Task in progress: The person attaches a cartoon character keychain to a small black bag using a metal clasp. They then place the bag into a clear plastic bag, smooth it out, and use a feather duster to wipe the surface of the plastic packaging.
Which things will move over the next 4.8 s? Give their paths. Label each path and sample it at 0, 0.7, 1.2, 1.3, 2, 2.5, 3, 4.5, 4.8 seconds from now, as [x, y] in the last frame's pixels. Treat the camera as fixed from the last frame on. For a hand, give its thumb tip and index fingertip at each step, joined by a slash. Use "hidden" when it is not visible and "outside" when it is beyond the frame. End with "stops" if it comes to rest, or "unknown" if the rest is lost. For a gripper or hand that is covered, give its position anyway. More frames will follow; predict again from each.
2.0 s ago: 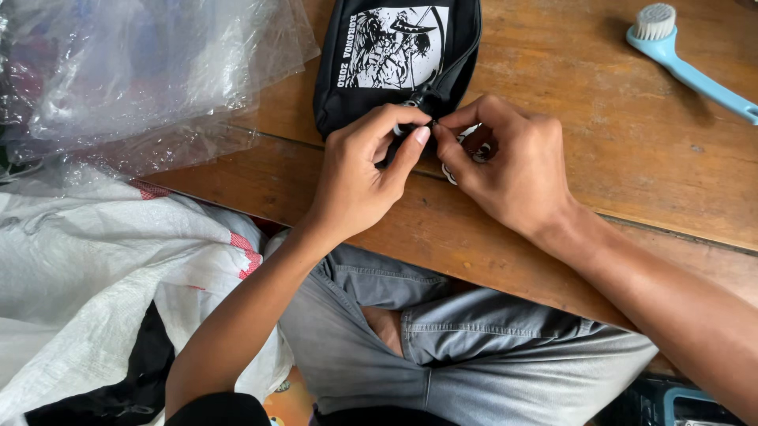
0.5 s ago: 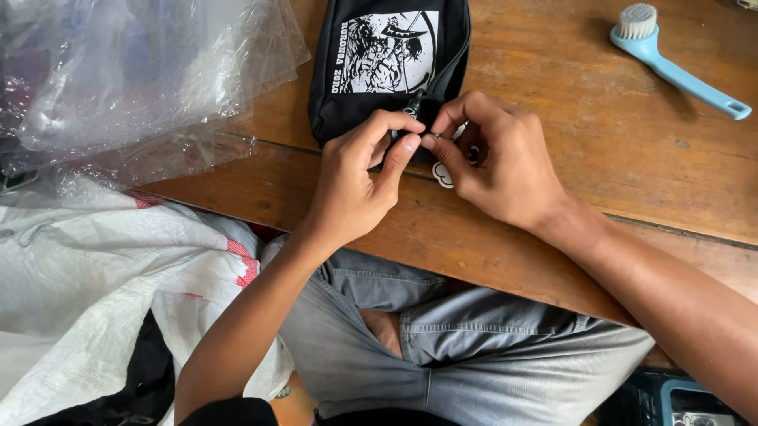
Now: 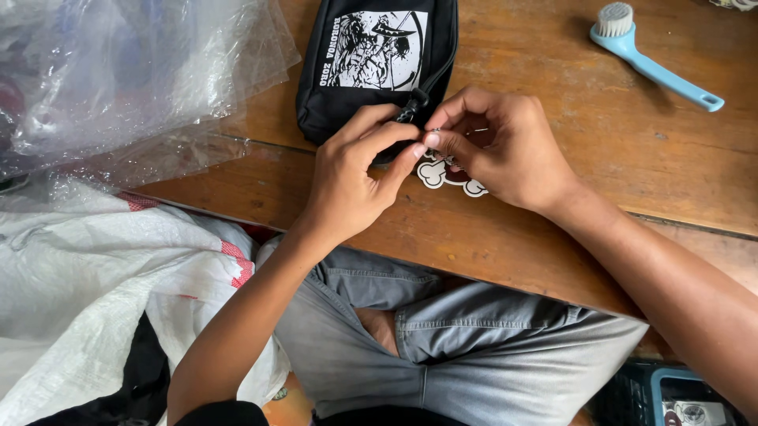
right hand: [431, 142]/[432, 136] [471, 160]/[451, 148] [469, 142]/[424, 149] [447, 149]/[423, 150] [432, 144]/[424, 136] [428, 147]/[420, 138] [418, 158]/[426, 155] [422, 160]/[417, 159] [425, 153]/[422, 128]

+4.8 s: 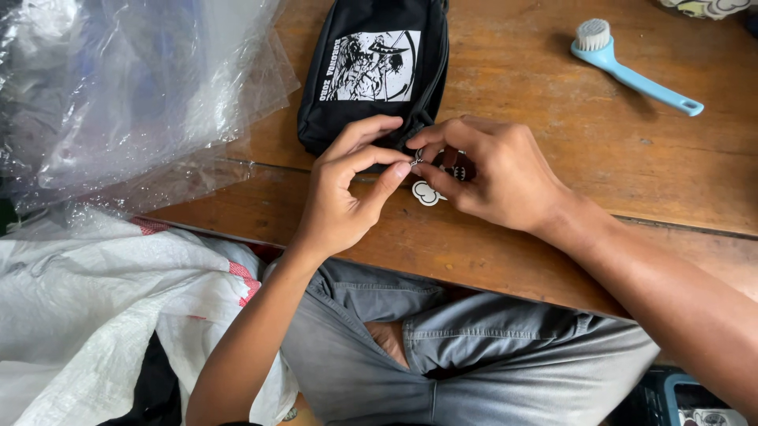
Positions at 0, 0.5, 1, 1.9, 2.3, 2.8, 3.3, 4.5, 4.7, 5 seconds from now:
cartoon crossbones keychain: [448, 173] [449, 176] [449, 178] [447, 174] [443, 176] [440, 183] [435, 189] [428, 195] [423, 197] [422, 198]
left hand: [403, 165]/[410, 161] [411, 166]/[412, 164] [415, 168]/[413, 171] [402, 160]/[398, 164] [399, 162]/[397, 164] [398, 163]/[398, 165] [397, 165]/[400, 167] [386, 157]/[389, 161] stops
right hand: [418, 168]/[413, 145] [422, 180]/[429, 164] [421, 179]/[428, 161] [413, 164]/[405, 160] [430, 155]/[422, 154] [413, 158]/[412, 156] [413, 162]/[410, 165] [415, 161]/[406, 162] [420, 153]/[411, 158] [415, 161]/[413, 168]

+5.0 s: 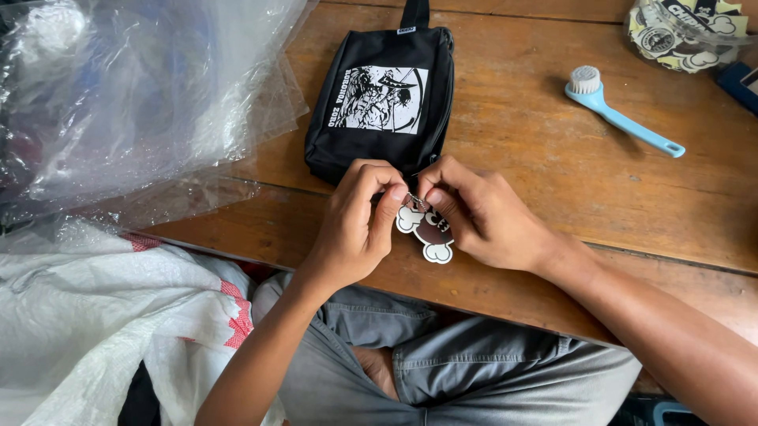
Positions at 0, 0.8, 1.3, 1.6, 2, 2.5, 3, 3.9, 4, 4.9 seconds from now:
left hand: [394, 187]/[399, 190] [426, 210]/[421, 193] [429, 209]/[425, 204] [422, 202]/[424, 202] [406, 193]/[413, 196] [410, 194]/[410, 198] [408, 189]/[404, 192] [415, 193]/[415, 192] [411, 190]/[413, 190] [411, 198]/[413, 198]
right hand: [426, 189]/[423, 196] [432, 184]/[427, 186] [431, 184]/[429, 188] [438, 179]/[430, 186] [428, 187]/[427, 191] [424, 192]/[424, 191] [418, 192]/[415, 186] [424, 189]/[421, 183] [424, 188]/[421, 183] [416, 196]/[407, 192]

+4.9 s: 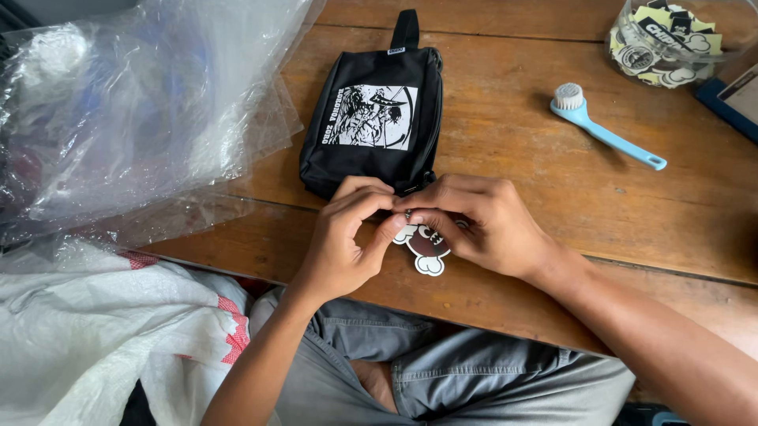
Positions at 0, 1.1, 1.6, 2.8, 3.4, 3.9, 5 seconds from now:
right hand: [406, 213]/[397, 209] [410, 209]/[408, 207] [414, 206]/[414, 208] [416, 212]/[414, 193] [414, 202]/[412, 200] stops

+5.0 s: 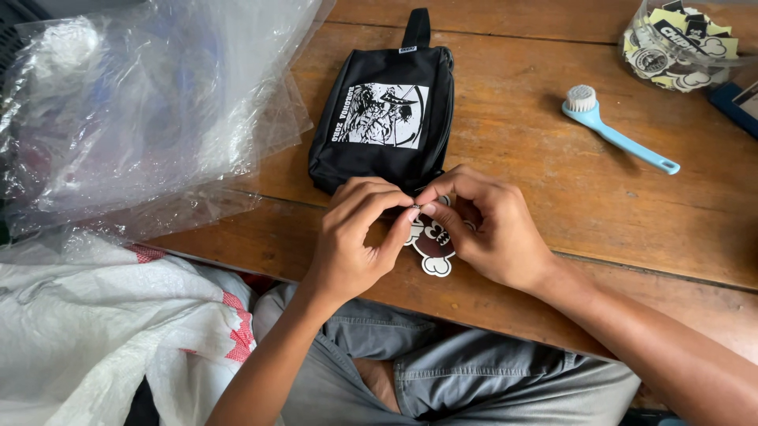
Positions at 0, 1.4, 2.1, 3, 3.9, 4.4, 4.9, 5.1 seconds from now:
left hand: [412, 207]/[413, 204] [409, 204]/[412, 204] [412, 211]/[421, 212] [407, 215]/[413, 211] [402, 209]/[410, 208] [397, 208]/[402, 209] stops

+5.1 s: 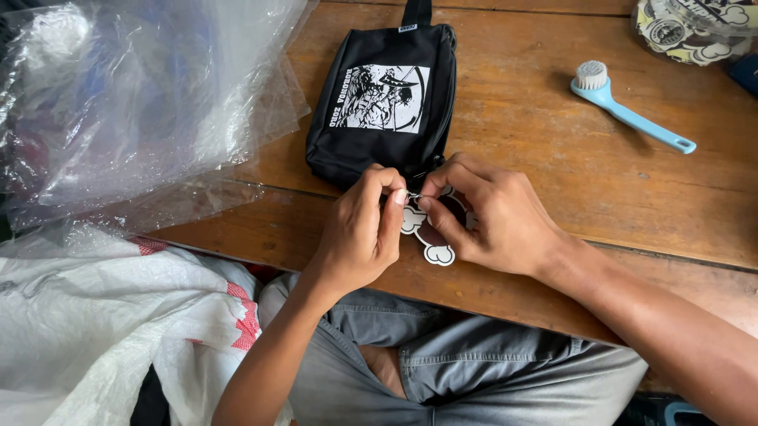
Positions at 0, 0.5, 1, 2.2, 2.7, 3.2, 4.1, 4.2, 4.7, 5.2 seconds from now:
black zip pouch with white print: [383, 99] [383, 99] [383, 99] [383, 99] [383, 99] [383, 99] [390, 109] [394, 109] [395, 109] [410, 109]
cartoon crossbones keychain: [437, 226] [441, 224] [437, 228] [438, 225] [440, 225] [442, 227] [449, 264] [435, 239] [425, 134] [449, 138]
left hand: [396, 191]/[401, 194] [412, 198]/[417, 192] [407, 193]/[413, 200] [411, 200]/[420, 194] [408, 194]/[412, 198] [393, 181]/[401, 171] [395, 185]/[395, 167] [395, 186]/[399, 170] [407, 202]/[368, 143] [428, 208]/[402, 150]
right hand: [427, 201]/[430, 196] [425, 203]/[430, 198] [425, 211]/[432, 205] [428, 200]/[435, 194] [431, 202]/[438, 198] [436, 231]/[449, 187] [450, 241]/[433, 210] [449, 213]/[439, 182] [446, 175]/[450, 146] [432, 199]/[436, 151]

